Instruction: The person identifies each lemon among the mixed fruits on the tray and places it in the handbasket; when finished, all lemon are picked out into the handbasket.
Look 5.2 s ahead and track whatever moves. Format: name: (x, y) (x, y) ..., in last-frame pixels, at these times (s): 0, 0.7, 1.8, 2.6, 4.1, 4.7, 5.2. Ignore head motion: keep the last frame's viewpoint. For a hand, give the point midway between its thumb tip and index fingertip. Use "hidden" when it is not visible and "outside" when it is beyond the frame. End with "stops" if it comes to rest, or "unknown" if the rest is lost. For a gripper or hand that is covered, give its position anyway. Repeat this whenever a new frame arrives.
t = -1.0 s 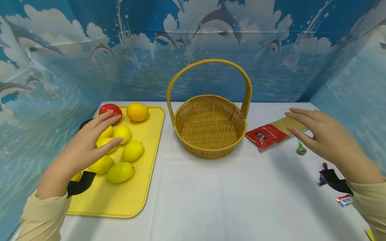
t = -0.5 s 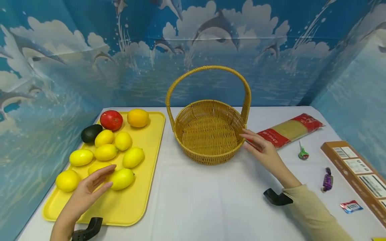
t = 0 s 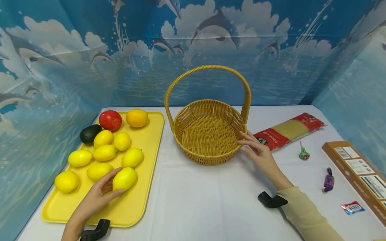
yellow lemon: (124, 179) (204, 124) (227, 135) stops
yellow lemon: (99, 171) (99, 171) (99, 171) (102, 171) (221, 119) (221, 123) (221, 123)
left hand: (129, 178) (210, 123) (174, 123) (108, 167) (229, 119) (207, 119) (124, 153)

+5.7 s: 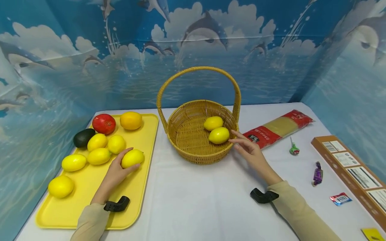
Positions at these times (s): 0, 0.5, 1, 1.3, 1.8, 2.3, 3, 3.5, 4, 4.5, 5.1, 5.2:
yellow lemon: (133, 159) (140, 132) (202, 128) (207, 145) (206, 150) stops
yellow lemon: (61, 187) (61, 187) (61, 187) (61, 187) (61, 187) (61, 187) (60, 187) (85, 182) (157, 136) (197, 128) (199, 139) (198, 139)
left hand: (141, 155) (151, 128) (211, 126) (218, 143) (215, 141) (137, 128) (58, 179) (97, 172) (167, 132) (207, 125) (209, 135) (208, 134)

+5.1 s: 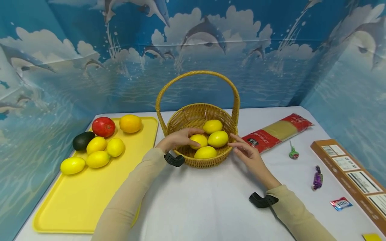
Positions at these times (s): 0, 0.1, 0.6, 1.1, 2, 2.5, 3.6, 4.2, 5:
yellow lemon: (198, 142) (197, 142) (188, 139) stops
yellow lemon: (73, 165) (73, 165) (73, 165) (73, 165) (69, 165) (93, 134) (202, 116) (198, 123) (198, 123)
left hand: (208, 138) (207, 137) (156, 124) (70, 151) (81, 157) (102, 132) (214, 112) (210, 110) (90, 148)

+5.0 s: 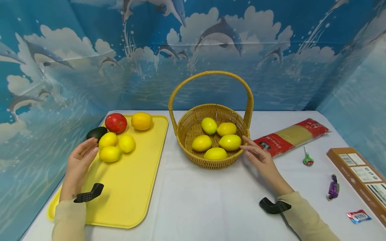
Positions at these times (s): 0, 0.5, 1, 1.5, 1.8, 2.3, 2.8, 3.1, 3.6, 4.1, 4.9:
yellow lemon: (110, 154) (115, 156) (147, 143) (204, 127) (215, 139) stops
yellow lemon: (127, 143) (127, 143) (127, 143) (127, 143) (127, 143) (127, 143) (127, 143) (128, 142) (135, 142) (189, 127) (196, 131)
left hand: (104, 144) (123, 153) (155, 140) (207, 120) (213, 124) (187, 122) (116, 136) (131, 138) (142, 139) (195, 123) (205, 122)

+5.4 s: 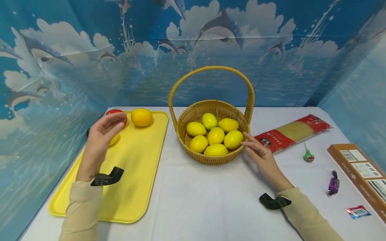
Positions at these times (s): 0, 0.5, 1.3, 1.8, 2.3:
yellow lemon: (113, 139) (114, 137) (148, 123) (224, 108) (219, 114)
left hand: (132, 120) (117, 135) (155, 122) (229, 107) (222, 114)

